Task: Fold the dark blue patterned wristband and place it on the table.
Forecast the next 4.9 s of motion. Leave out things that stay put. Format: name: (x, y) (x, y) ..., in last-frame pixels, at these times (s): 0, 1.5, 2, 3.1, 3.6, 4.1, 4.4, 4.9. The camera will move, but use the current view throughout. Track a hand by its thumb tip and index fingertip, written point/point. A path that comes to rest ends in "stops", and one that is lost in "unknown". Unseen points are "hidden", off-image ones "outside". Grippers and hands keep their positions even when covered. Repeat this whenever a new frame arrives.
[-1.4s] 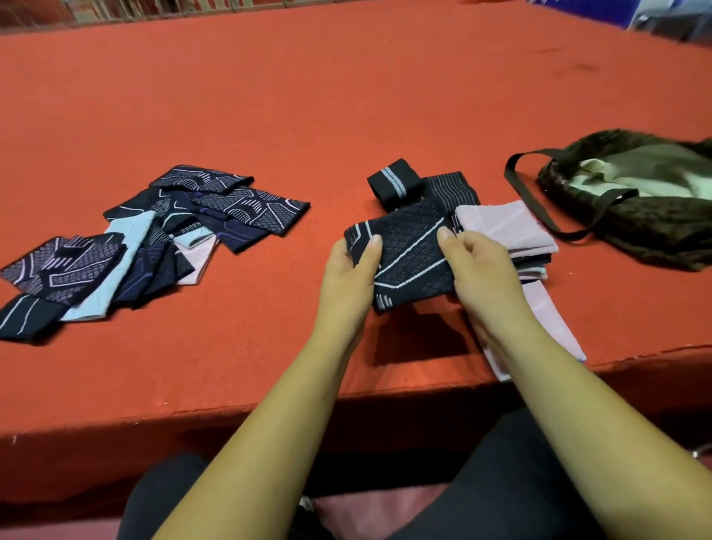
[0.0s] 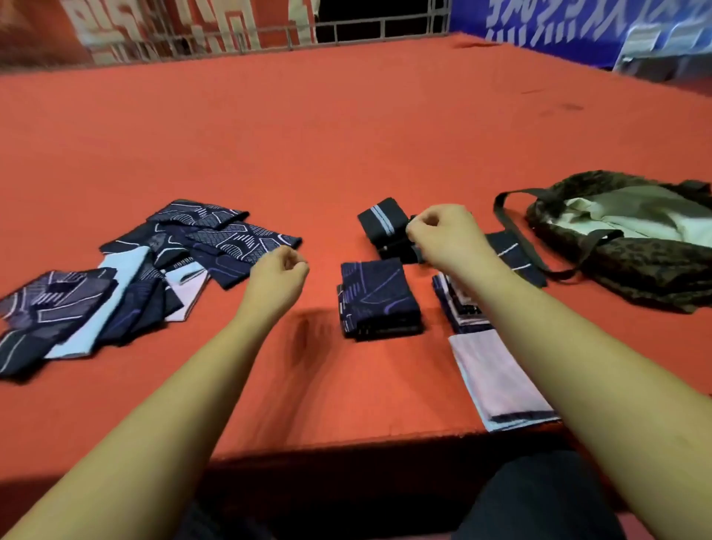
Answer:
dark wristband with pink lattice pattern: (247, 241) (230, 246) (216, 330) (269, 352) (271, 356) (269, 354) (274, 327) (332, 287)
left hand: (301, 265)/(305, 266) (209, 295)/(226, 304) (166, 323)/(159, 312) (260, 389)/(258, 343) (253, 335)/(252, 331) (245, 339)/(238, 332) (246, 307)/(259, 318) (318, 278)/(328, 273)
right hand: (416, 229)/(412, 241) (222, 242)/(218, 237) (288, 319)/(295, 314) (291, 332)/(298, 346) (293, 333)/(296, 356) (299, 340)/(303, 348) (291, 314)/(297, 300) (369, 273)/(356, 269)

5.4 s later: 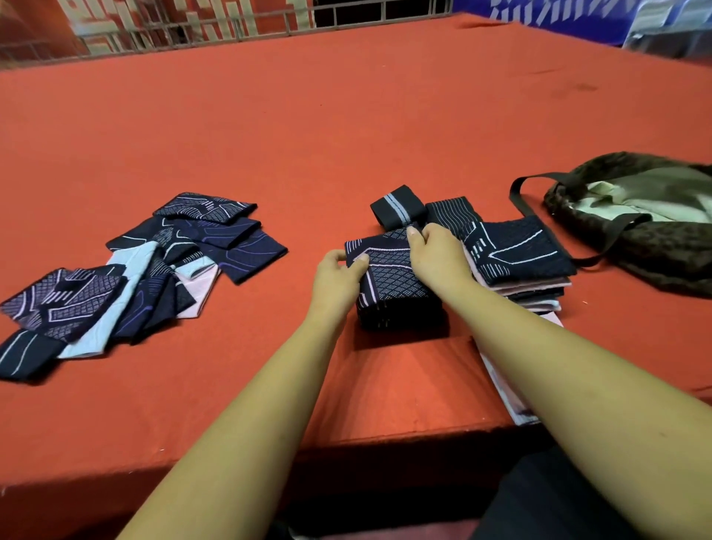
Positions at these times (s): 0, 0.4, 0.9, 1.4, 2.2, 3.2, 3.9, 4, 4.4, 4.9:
navy wristband with purple lines: (249, 255) (249, 255) (249, 255) (249, 255) (244, 282) (302, 369) (306, 372) (306, 371) (304, 365) (312, 360)
left hand: (364, 257)/(359, 256) (363, 272)/(354, 258) (325, 264)/(326, 263) (225, 276)/(223, 285) (254, 300)/(271, 293) (271, 393)/(261, 342) (287, 381)/(286, 353) (292, 374)/(282, 340) (263, 359)/(263, 341) (291, 355)/(296, 343)
right hand: (415, 225)/(425, 249) (421, 255)/(418, 258) (411, 236)/(410, 229) (274, 243)/(281, 247) (267, 263)/(271, 263) (334, 352)/(328, 340) (318, 345)/(331, 358) (313, 344)/(327, 354) (310, 345)/(312, 354) (330, 336)/(331, 351)

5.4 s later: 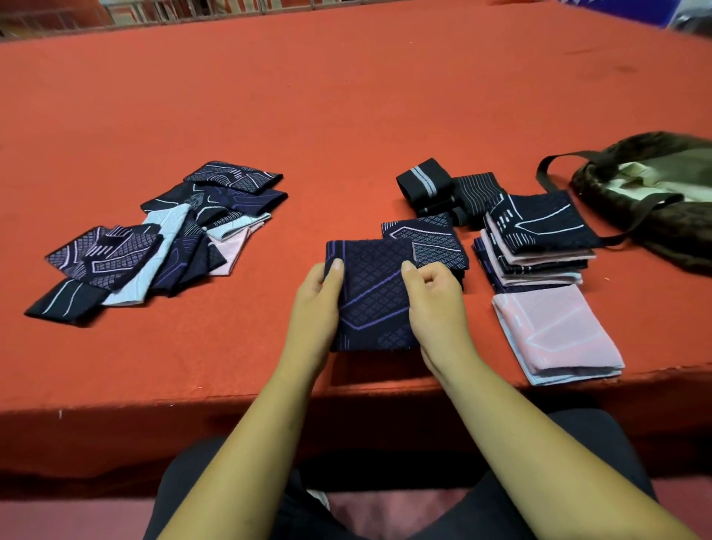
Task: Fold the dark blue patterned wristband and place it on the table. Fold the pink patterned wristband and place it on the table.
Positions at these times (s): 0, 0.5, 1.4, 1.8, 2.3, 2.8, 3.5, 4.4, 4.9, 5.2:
navy wristband with purple lines: (373, 295) (419, 230) (424, 234) stops
pink patterned wristband: (229, 251) (229, 251) (229, 251) (229, 251) (223, 246) (249, 250) (305, 307) (353, 333) (379, 336) (381, 329)
left hand: (337, 262)/(352, 269) (390, 221)/(382, 215) (259, 247)/(265, 251) (187, 290)/(185, 267) (189, 288)/(191, 267) (194, 281)/(193, 271) (275, 313)/(290, 302) (300, 306)/(309, 294) (345, 308)/(356, 299) (357, 326)/(337, 295)
right hand: (406, 262)/(412, 282) (451, 211)/(456, 206) (379, 197)/(375, 190) (233, 254)/(242, 245) (219, 247)/(220, 246) (262, 237)/(265, 237) (331, 260)/(325, 262) (398, 325)/(392, 327) (385, 319)/(394, 338) (412, 320)/(412, 329)

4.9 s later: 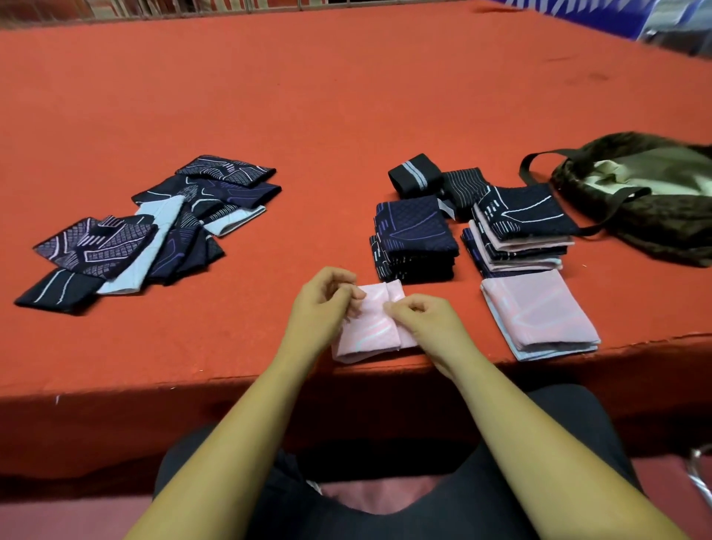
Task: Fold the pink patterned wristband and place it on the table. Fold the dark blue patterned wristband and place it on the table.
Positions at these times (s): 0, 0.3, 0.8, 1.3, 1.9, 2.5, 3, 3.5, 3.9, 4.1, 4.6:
pink patterned wristband: (373, 324) (374, 319) (385, 308) (498, 298) (512, 308) (553, 301) stops
navy wristband with purple lines: (176, 249) (176, 249) (176, 249) (176, 249) (176, 249) (176, 249) (176, 249) (197, 246) (265, 258) (297, 260) (310, 298)
left hand: (344, 292)/(355, 282) (354, 310)/(334, 282) (354, 296)/(343, 287) (490, 283)/(478, 281) (520, 291)/(501, 279) (195, 279)/(203, 284) (172, 272)/(161, 265) (212, 250)/(221, 248) (236, 253)/(247, 262) (230, 248)/(278, 274) (248, 283)/(263, 264)
right hand: (381, 302)/(390, 321) (407, 304)/(406, 312) (405, 283)/(398, 290) (549, 273)/(560, 298) (575, 291)/(572, 287) (299, 257)/(298, 267) (198, 264)/(221, 262) (220, 231)/(213, 242) (267, 239)/(263, 241) (295, 232)/(287, 235) (347, 284)/(346, 285)

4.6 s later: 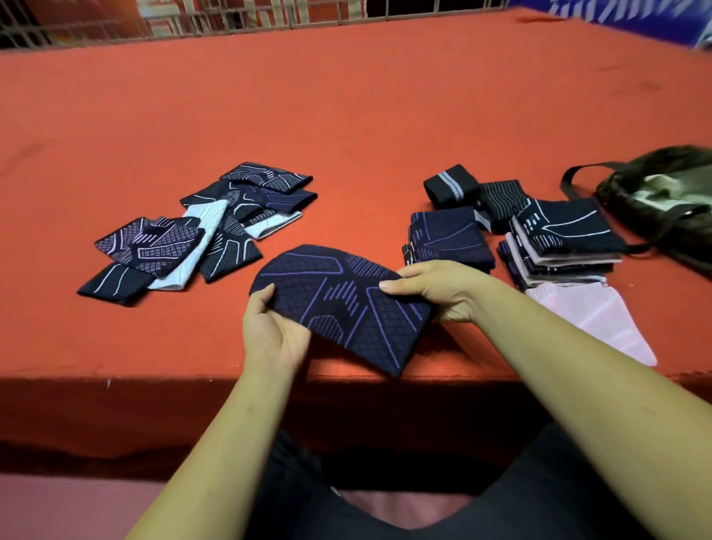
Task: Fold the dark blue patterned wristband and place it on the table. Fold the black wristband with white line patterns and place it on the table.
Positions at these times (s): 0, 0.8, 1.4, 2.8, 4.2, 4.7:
navy wristband with purple lines: (343, 303) (361, 326) (374, 320) (422, 256) (452, 230) (452, 230)
left hand: (284, 285)/(299, 267) (334, 319)/(334, 305) (374, 323)/(380, 299) (401, 249)/(398, 245) (201, 272)/(200, 275) (210, 271)/(209, 280)
right hand: (380, 291)/(379, 292) (395, 317)/(403, 302) (398, 282)/(393, 326) (438, 231)/(451, 250) (284, 236)/(290, 238) (250, 252)/(258, 254)

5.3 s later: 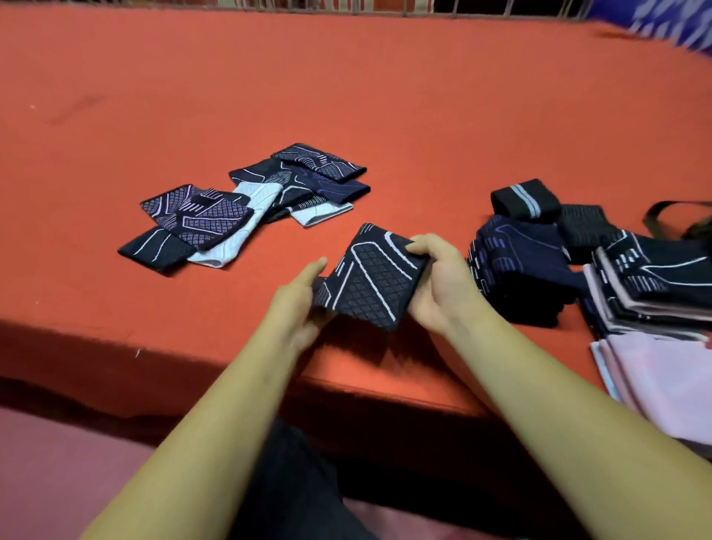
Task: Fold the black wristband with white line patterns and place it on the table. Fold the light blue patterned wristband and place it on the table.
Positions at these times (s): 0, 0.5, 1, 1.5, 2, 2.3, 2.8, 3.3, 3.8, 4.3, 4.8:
black wristband with white lines: (373, 278) (372, 315) (419, 328) (431, 327) (436, 333) (489, 348) (680, 365) (710, 385) outside outside hidden
left hand: (330, 261)/(339, 272) (331, 283)/(333, 274) (390, 348)/(409, 303) (415, 327)/(416, 315) (419, 305)/(420, 298) (469, 315)/(475, 314) (622, 346)/(600, 310) (681, 387)/(651, 349) (610, 344)/(605, 323) (280, 253)/(284, 255) (216, 265)/(213, 250)
right hand: (404, 251)/(397, 249) (438, 328)/(441, 326) (452, 318)/(448, 322) (449, 320)/(454, 333) (462, 334)/(476, 320) (519, 320)/(509, 338) outside/(709, 347) outside outside (396, 229)/(389, 229) (249, 237)/(261, 247)

